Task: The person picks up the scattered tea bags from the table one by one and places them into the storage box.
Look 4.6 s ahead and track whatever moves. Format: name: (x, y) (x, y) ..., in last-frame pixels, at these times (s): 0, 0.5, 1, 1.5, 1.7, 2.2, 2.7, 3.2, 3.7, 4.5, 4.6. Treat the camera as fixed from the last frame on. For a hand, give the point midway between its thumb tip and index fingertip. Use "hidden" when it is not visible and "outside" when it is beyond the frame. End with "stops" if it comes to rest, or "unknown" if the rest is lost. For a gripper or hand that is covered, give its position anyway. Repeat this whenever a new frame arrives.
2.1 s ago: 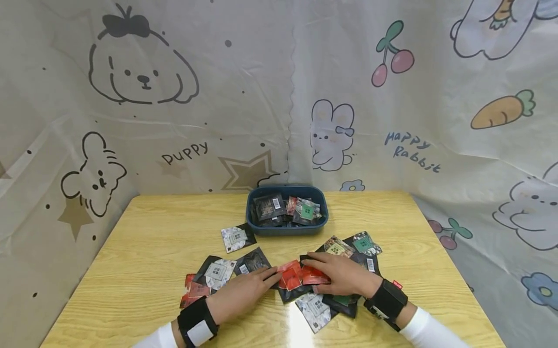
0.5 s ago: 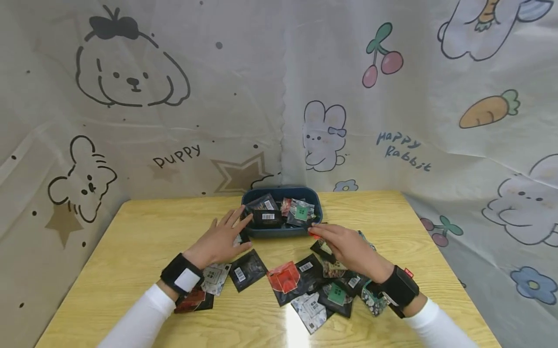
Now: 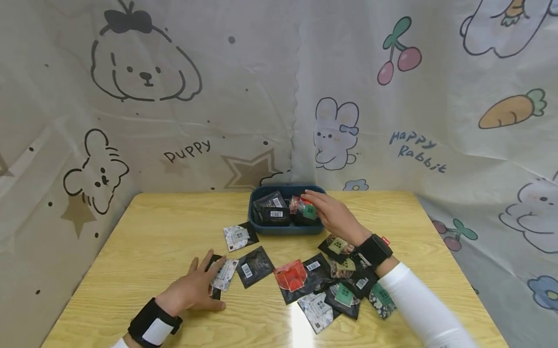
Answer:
red tea bag: (307, 202) (306, 217) (307, 217) (307, 217) (307, 217) (307, 217) (307, 217) (307, 217) (307, 217) hidden hidden
white patterned tea bag: (224, 274) (230, 265) (250, 265) (248, 248) (247, 239) (247, 248) (261, 198) (279, 204) (271, 211) stops
red tea bag with black back: (212, 291) (206, 266) (227, 262) (233, 259) (236, 258) (243, 255) (243, 248) (243, 248) (243, 248) (245, 243) (246, 243)
floral tea bag with yellow label: (337, 247) (337, 247) (337, 245) (336, 246) (337, 247) (338, 249) (331, 254) (332, 256) (325, 208) (302, 210) (303, 211)
left hand: (224, 276) (223, 271) (234, 265) (227, 250) (228, 243) (237, 242) (254, 200) (277, 194) (259, 217) (245, 247) (244, 245)
right hand: (301, 202) (303, 216) (334, 250) (323, 249) (325, 248) (328, 243) (323, 251) (326, 253) (319, 211) (302, 209) (304, 214)

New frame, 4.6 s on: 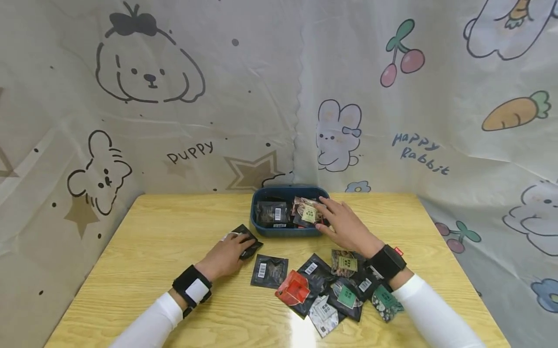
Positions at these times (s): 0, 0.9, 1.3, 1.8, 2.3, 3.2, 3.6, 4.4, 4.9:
red and black tea bag: (294, 291) (288, 288) (297, 287) (324, 253) (316, 202) (310, 199) stops
red tea bag with black back: (248, 245) (257, 228) (279, 210) (277, 211) (275, 212) (275, 212) (275, 212) hidden hidden
black barcode tea bag: (269, 272) (269, 272) (269, 272) (269, 272) (277, 275) (279, 277) (281, 243) (282, 209) (274, 209)
floral tea bag with yellow label: (346, 262) (346, 262) (346, 262) (346, 262) (346, 262) (346, 262) (336, 264) (305, 264) (321, 248)
left hand: (246, 247) (255, 225) (271, 210) (284, 221) (278, 269) (270, 272) (273, 241) (278, 207) (277, 236)
right hand: (307, 216) (286, 294) (296, 283) (320, 249) (312, 202) (325, 237) (332, 270) (307, 265) (323, 243)

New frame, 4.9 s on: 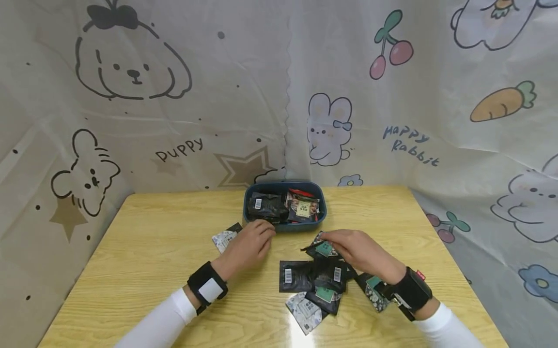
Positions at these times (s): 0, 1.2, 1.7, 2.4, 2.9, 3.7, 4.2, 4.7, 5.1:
black barcode tea bag: (295, 276) (293, 286) (276, 230) (277, 209) (273, 209) (273, 209) (273, 209) (273, 209) hidden
white patterned tea bag: (227, 238) (227, 238) (227, 238) (234, 240) (236, 240) (238, 245) (235, 234) (258, 199) (278, 197)
floral tea bag with yellow label: (314, 243) (290, 185) stops
black barcode tea bag: (330, 276) (330, 276) (324, 277) (322, 275) (325, 255) (300, 192) (300, 210) stops
left hand: (270, 232) (287, 278) (269, 229) (268, 202) (236, 235) (231, 244) (228, 234) (252, 206) (273, 195)
right hand: (316, 237) (306, 229) (312, 280) (311, 272) (318, 253) (297, 192) (296, 217) (313, 262) (315, 282)

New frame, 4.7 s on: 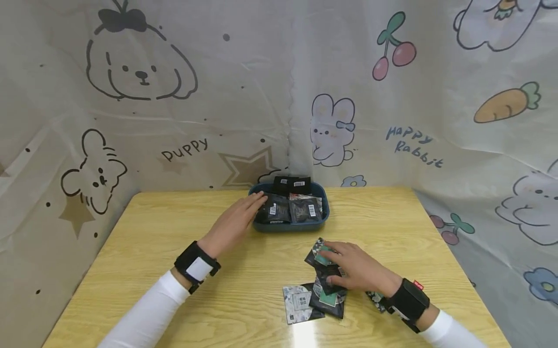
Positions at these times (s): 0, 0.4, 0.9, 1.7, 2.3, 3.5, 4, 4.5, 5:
white patterned tea bag: (262, 198) (280, 197) (278, 203) (277, 204) (277, 204) (277, 204) hidden hidden hidden
white patterned tea bag: (300, 303) (300, 303) (300, 303) (311, 301) (305, 305) (285, 186) (286, 198) stops
dark tea bag with green label: (328, 299) (328, 299) (328, 299) (328, 299) (328, 299) (328, 299) (328, 299) (335, 271) (332, 277)
black barcode tea bag: (330, 278) (334, 280) (328, 274) (332, 238) (307, 195) (308, 203) stops
floral tea bag with green label: (321, 255) (321, 255) (321, 255) (321, 255) (321, 255) (329, 240) (328, 242) (331, 241) (325, 213)
left hand: (255, 205) (276, 194) (273, 199) (306, 316) (298, 308) (277, 193) (284, 196) (322, 276) (324, 280)
right hand: (315, 262) (317, 282) (317, 271) (324, 239) (308, 199) (321, 247) (321, 245) (325, 239) (328, 213)

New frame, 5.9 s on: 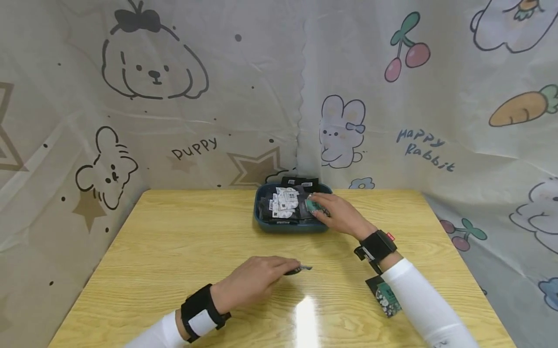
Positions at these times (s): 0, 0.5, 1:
dark tea bag with green label: (299, 269) (269, 193) (283, 204)
left hand: (284, 264) (262, 194) (280, 200)
right hand: (305, 203) (338, 236) (366, 293)

